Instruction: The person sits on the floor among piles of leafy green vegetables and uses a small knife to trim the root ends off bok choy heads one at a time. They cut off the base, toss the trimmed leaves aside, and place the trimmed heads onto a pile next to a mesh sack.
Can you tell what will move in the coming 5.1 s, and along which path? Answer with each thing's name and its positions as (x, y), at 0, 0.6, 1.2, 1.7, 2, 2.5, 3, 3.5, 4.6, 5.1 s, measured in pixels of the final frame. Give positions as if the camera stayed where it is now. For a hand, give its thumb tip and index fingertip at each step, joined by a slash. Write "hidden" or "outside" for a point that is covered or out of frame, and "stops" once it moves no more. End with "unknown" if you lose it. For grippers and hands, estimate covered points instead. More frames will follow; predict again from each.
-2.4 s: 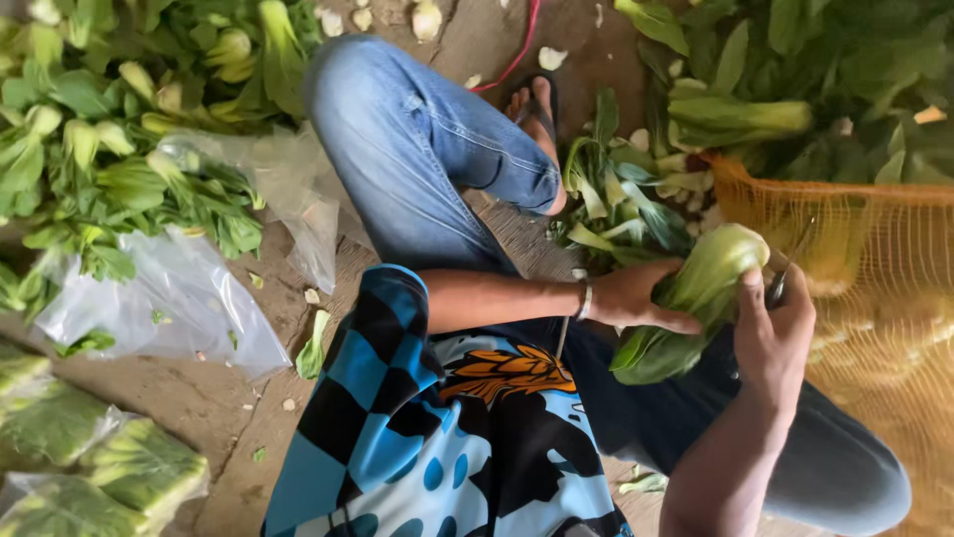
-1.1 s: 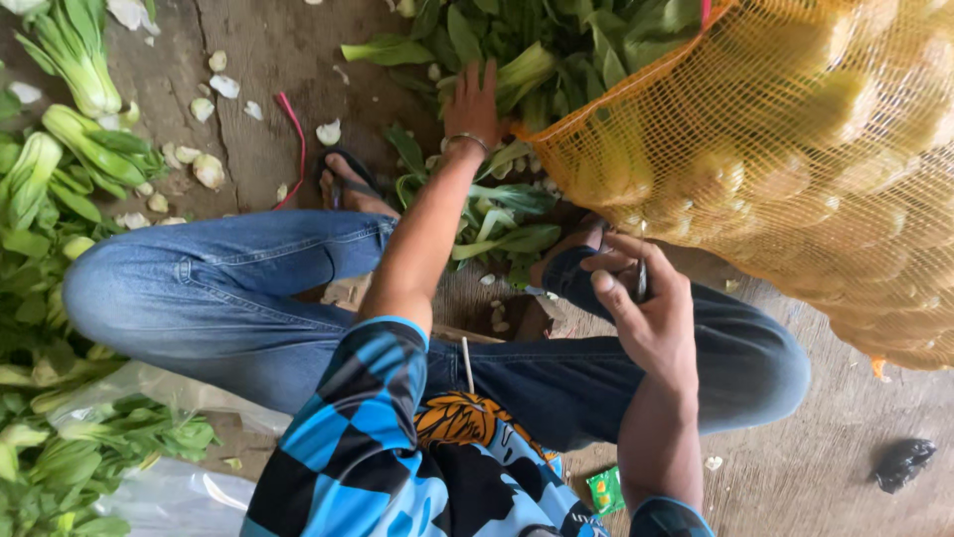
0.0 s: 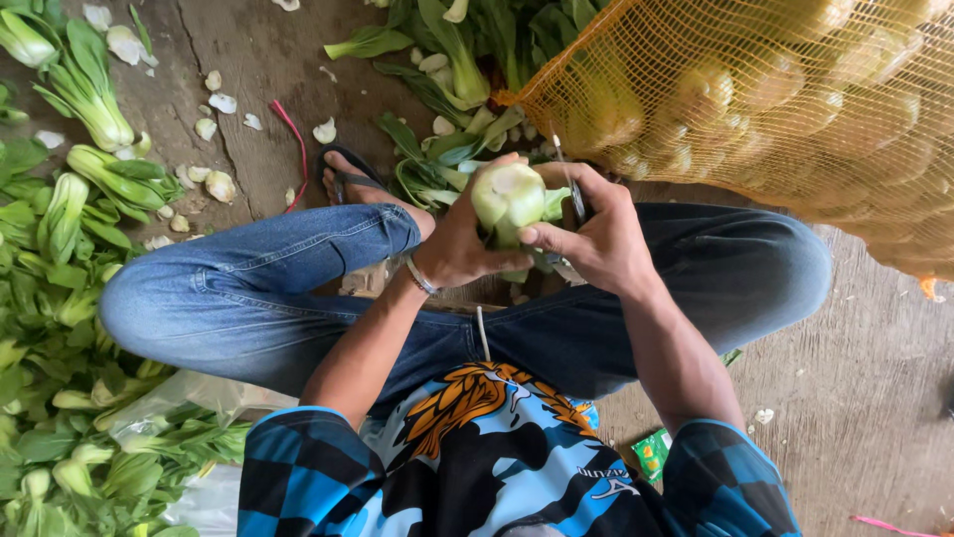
small knife with a black handle: (572, 186) (523, 233) (509, 231) (507, 228) (501, 223) (545, 165) (571, 139) (561, 173) (501, 223) (499, 239)
leafy bok choy head: (510, 203) (475, 180) (487, 182) (475, 184) (474, 186) (453, 196) (501, 215) (519, 190) (473, 195) (478, 214)
left hand: (527, 266)/(520, 165) (503, 189)/(461, 135) (505, 195)/(469, 155) (497, 199)/(456, 173) (502, 195)/(456, 177) (496, 203)/(431, 179) (537, 264)/(498, 181) (475, 203)/(405, 117) (499, 248)/(489, 192) (498, 267)/(490, 197)
right hand: (520, 235)/(535, 178) (522, 246)/(529, 214) (509, 247)/(527, 215) (504, 243)/(526, 215) (499, 238)/(529, 212) (541, 186)/(568, 178) (527, 172)/(549, 155) (517, 225)/(536, 168) (502, 234)/(522, 205) (497, 254)/(540, 226)

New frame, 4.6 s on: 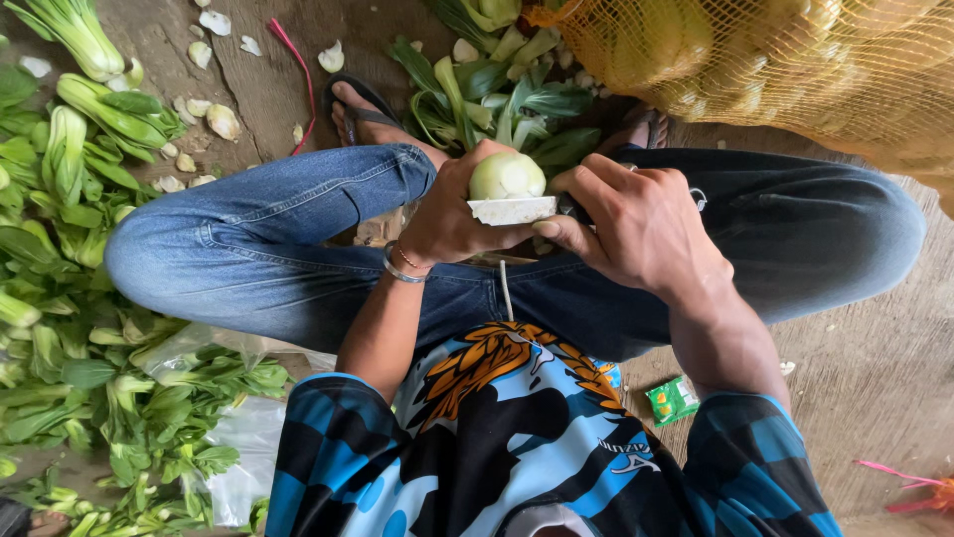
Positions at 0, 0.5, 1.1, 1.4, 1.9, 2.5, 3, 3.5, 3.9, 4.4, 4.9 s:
small knife with a black handle: (537, 210) (534, 229) (575, 183) (581, 158) (574, 149) (946, 150) outside outside (638, 184) (533, 188) (530, 214)
leafy bok choy head: (507, 180) (509, 202) (504, 196) (401, 108) outside hidden hidden hidden hidden hidden hidden
large bok choy head: hidden hidden hidden hidden hidden hidden hidden outside (521, 62) (502, 141) (520, 163)
left hand: (532, 235)/(523, 168) (529, 253)/(524, 174) (524, 235)/(521, 175) (338, 78)/(373, 75) (23, 239)/(11, 178) outside (672, 37)/outside (590, 25)/outside (555, 125)/(498, 3) (537, 201)/(482, 97) (539, 212)/(522, 114)
right hand: (537, 225)/(562, 188) (531, 248)/(581, 213) (591, 193)/(608, 145) (584, 175)/(596, 133) (567, 170)/(579, 134) outside/(898, 124) outside/(927, 133) outside/(902, 146) (643, 203)/(655, 157) (559, 209)/(591, 176) (565, 230)/(580, 195)

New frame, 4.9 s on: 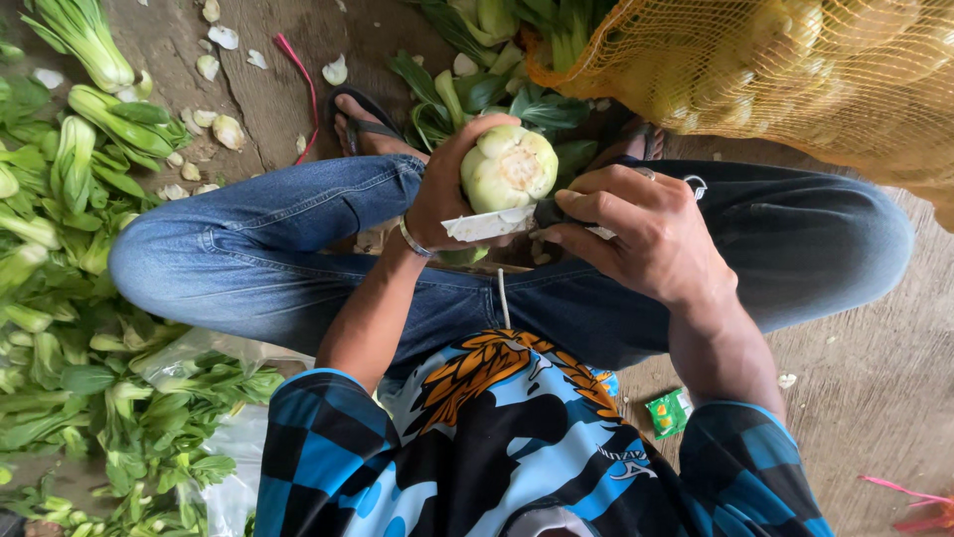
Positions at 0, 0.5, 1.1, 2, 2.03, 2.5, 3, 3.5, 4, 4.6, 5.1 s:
small knife with a black handle: (516, 221) (518, 225) (563, 147) (628, 97) (622, 94) (574, 101) (579, 120) (580, 159) outside (953, 175) (789, 113)
large bok choy head: (508, 170) (496, 192) (499, 228) (452, 52) (442, 46) (491, 48) (367, 20) outside outside stops
left hand: (528, 219)/(510, 122) (517, 241)/(509, 147) (502, 278)/(504, 179) (281, 75)/(322, 65) (270, 77)/(312, 68) (321, 69)/(366, 77) (177, 78)/(229, 65) outside outside (621, 3)/outside outside
right hand: (551, 236)/(566, 202) (554, 241)/(568, 205) (582, 181)/(610, 159) (641, 136)/(667, 127) (637, 135)/(662, 125) (586, 142)/(614, 126) (594, 153)/(612, 131) (592, 182)/(600, 167) outside/(951, 173) outside/(952, 174) (797, 126)/(786, 115)

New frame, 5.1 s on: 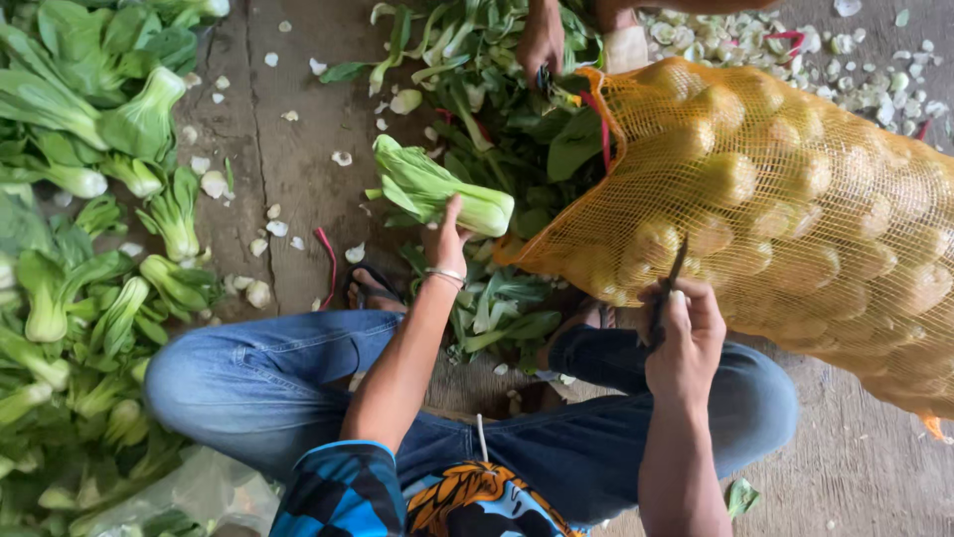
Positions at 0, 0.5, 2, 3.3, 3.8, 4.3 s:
small knife with a black handle: (669, 283) (499, 305) (457, 346) (486, 324) (531, 281) (544, 303)
light green bok choy head: (444, 191) (427, 248) (449, 315) (406, 324) (456, 310) hidden
left hand: (455, 192)/(457, 186) (387, 248)/(425, 236) (470, 336)/(443, 285) (421, 344)/(411, 298) (442, 274)/(463, 278) (105, 218)/(124, 175)
right hand: (676, 292)/(668, 285) (453, 336)/(481, 276) (482, 365)/(485, 334) (500, 337)/(511, 328) (537, 284)/(543, 285) (548, 308)/(555, 307)

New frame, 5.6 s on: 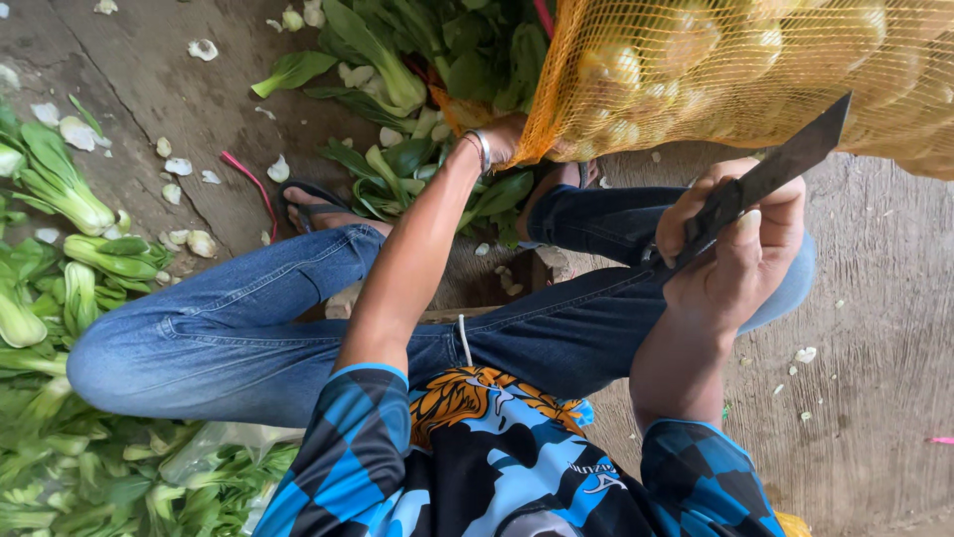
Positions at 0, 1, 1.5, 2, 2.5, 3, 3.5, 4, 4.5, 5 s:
small knife with a black handle: (753, 185) (568, 190) (456, 210) (429, 233) (424, 223) (403, 274) (398, 299) (428, 267) (475, 184) (414, 195)
slender bok choy head: hidden (408, 171) (460, 301) (474, 337) (395, 244) (369, 246) (384, 273) (367, 284) (415, 221) (286, 211)
left hand: (578, 152)/(573, 142) (312, 120)/(318, 115) (395, 277)/(408, 255) (365, 301)/(394, 283) (440, 277)/(397, 203) (397, 244)/(353, 221) (417, 269)/(374, 248) (400, 275)/(359, 227) (431, 214)/(429, 197) (243, 203)/(262, 187)
right hand: (753, 211)/(739, 202) (574, 215)/(581, 199) (433, 293)/(429, 228) (455, 339)/(427, 291) (404, 267)/(418, 219) (404, 291)/(405, 238) (404, 314)/(407, 258) (443, 275)/(433, 288) (494, 167)/(481, 233) (415, 206)/(409, 214)

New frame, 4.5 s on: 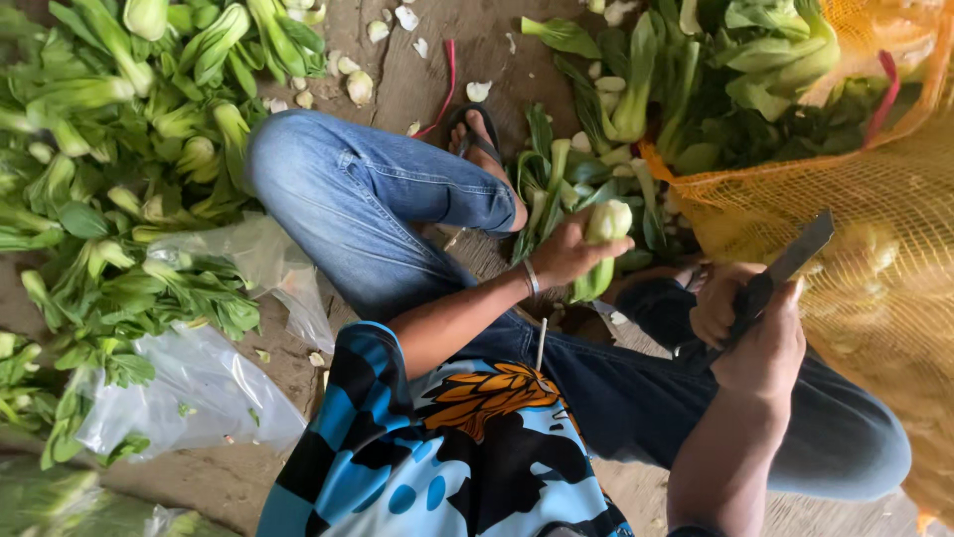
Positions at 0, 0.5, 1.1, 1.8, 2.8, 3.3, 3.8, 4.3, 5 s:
small knife with a black handle: (768, 277) (643, 229) (735, 239) (831, 252) (611, 275) (599, 287) (690, 255) (652, 316) (661, 291)
slender bok choy head: (602, 242) (551, 159) hidden hidden hidden hidden hidden hidden hidden
dark-leaved bok choy head: (634, 90) (634, 90) (634, 90) (632, 105) (592, 228) (596, 254) (572, 281) (595, 280) (603, 261)
left hand: (629, 249)/(625, 234) (538, 127)/(545, 125) (504, 47)/(487, 11) (641, 106)/(666, 87) (585, 274)/(621, 201) (587, 299)/(627, 231) (552, 340)/(601, 244) (588, 318)/(612, 251) (603, 315)/(607, 201)
right hand: (809, 282)/(723, 310) (642, 239)/(616, 236) (705, 252)/(702, 225) (792, 264)/(788, 234) (622, 298)/(667, 279) (618, 310)/(654, 293) (688, 276)/(722, 275) (604, 342)/(648, 278) (604, 310)/(653, 270)

